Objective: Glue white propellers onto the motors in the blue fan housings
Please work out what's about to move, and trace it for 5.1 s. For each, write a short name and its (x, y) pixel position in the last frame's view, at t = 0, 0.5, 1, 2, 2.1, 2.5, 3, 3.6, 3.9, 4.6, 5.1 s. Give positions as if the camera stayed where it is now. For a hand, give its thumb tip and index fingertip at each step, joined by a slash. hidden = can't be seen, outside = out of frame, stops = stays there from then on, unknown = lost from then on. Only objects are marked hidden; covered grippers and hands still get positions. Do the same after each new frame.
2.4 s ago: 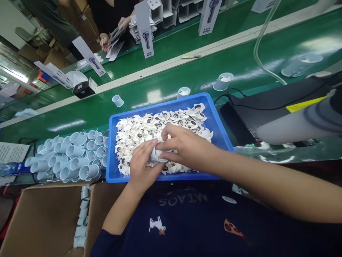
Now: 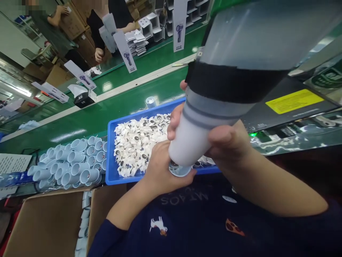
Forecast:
glue bottle with green lid and black tape: (224, 89) (271, 95) (281, 107) stops
light blue fan housing: (180, 168) (142, 145) (133, 144) (143, 151) (151, 152) (157, 149) (149, 98) (154, 96) (161, 134) (147, 145) (157, 158)
white propeller: hidden hidden hidden (162, 140) (160, 146) (159, 146) (150, 96) (155, 94) (161, 133) (148, 143) hidden
left hand: (192, 169)/(183, 154) (154, 148)/(144, 139) (139, 146)/(131, 135) (148, 159)/(142, 140) (156, 159)/(149, 142) (163, 152)/(157, 137) (152, 103)/(149, 96) (159, 103)/(157, 93) (165, 146)/(161, 127) (153, 152)/(146, 142) (165, 167)/(164, 143)
right hand: (215, 136)/(182, 122) (260, 103)/(244, 89) unknown

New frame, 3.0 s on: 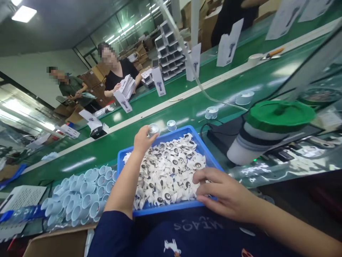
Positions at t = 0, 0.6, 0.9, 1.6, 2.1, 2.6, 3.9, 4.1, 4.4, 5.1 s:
light blue fan housing: (153, 131) (157, 130) (163, 164) (153, 174) (162, 188) (161, 180) (155, 182) (154, 180) (155, 181) (159, 184)
white propeller: (153, 129) (157, 128) (163, 164) (153, 172) hidden hidden (155, 181) (153, 179) (155, 180) hidden
left hand: (156, 134)/(153, 129) (161, 135)/(158, 128) (167, 176)/(162, 159) (159, 181)/(152, 172) (170, 198)/(167, 172) (171, 183)/(162, 166) (165, 193)/(152, 167) (165, 192)/(150, 166) (165, 193)/(151, 167) (167, 197)/(161, 174)
right hand: (200, 191)/(200, 197) (204, 183)/(202, 186) (191, 183)/(182, 172) (181, 189)/(173, 179) (167, 188)/(170, 189) (162, 177)/(167, 178) (161, 200)/(159, 179) (162, 199)/(160, 180) (163, 201)/(157, 181) (161, 186)/(167, 187)

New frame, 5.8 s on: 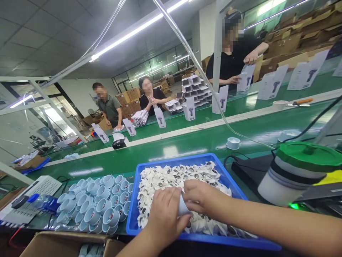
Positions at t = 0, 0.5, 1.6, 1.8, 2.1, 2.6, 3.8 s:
light blue fan housing: (183, 204) (184, 206) (172, 218) (179, 208) (185, 200) (186, 215) (182, 196)
left hand: (195, 221)/(185, 196) (194, 218)/(185, 195) (147, 199)/(149, 196) (169, 207)/(174, 198) (178, 212)/(170, 181) (200, 231)/(190, 210) (188, 193)/(187, 196)
right hand: (183, 205)/(191, 212) (190, 204)/(190, 208) (188, 220)/(178, 221) (179, 213)/(175, 211) (187, 202)/(180, 199) unknown

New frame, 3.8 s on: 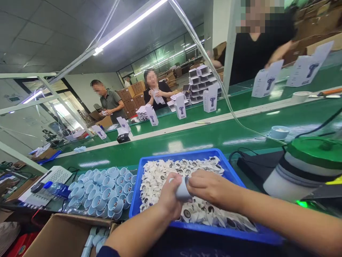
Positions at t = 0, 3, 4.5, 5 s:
light blue fan housing: (183, 188) (179, 187) (172, 150) (181, 149)
left hand: (188, 186)/(187, 188) (187, 199)/(181, 178) (174, 152)/(168, 142) (121, 163)/(116, 162)
right hand: (187, 194)/(191, 201) (187, 186)/(185, 189) unknown

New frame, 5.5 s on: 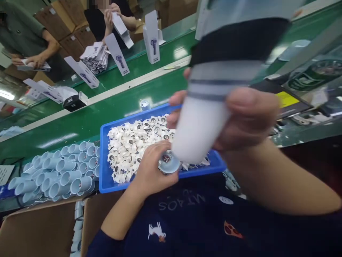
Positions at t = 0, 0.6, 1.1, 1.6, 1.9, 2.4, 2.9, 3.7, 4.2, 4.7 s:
glue bottle with green lid and black tape: hidden (215, 91) (225, 79) (229, 121) (229, 121) (229, 121) (229, 121) hidden hidden (255, 78)
light blue fan housing: (169, 162) (178, 169) (173, 162) (110, 161) (116, 157) (144, 162) (145, 159) (139, 124) (136, 110) (136, 110)
white propeller: hidden hidden hidden hidden hidden (154, 149) (145, 157) hidden hidden hidden
left hand: (176, 168)/(173, 152) (195, 170)/(181, 162) (180, 172)/(169, 146) (122, 160)/(103, 149) (124, 160)/(106, 149) (150, 168)/(140, 147) (151, 161)/(142, 146) (135, 110)/(126, 105) (91, 187)/(81, 181) (159, 166)/(158, 146)

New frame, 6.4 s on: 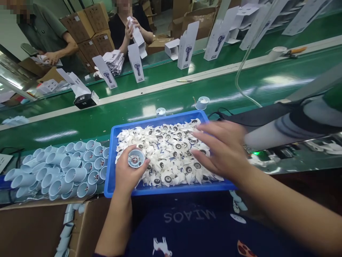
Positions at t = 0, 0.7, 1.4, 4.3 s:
glue bottle with green lid and black tape: (299, 125) (299, 125) (299, 125) (279, 113)
light blue fan housing: (136, 158) (141, 159) (164, 165) (153, 114)
left hand: (147, 159)/(137, 147) (151, 160)/(139, 147) (172, 172)/(163, 152) (156, 175)/(158, 153)
right hand: (188, 149)/(184, 132) (185, 155)/(178, 158) (186, 154)/(176, 153) (319, 105)/(246, 98)

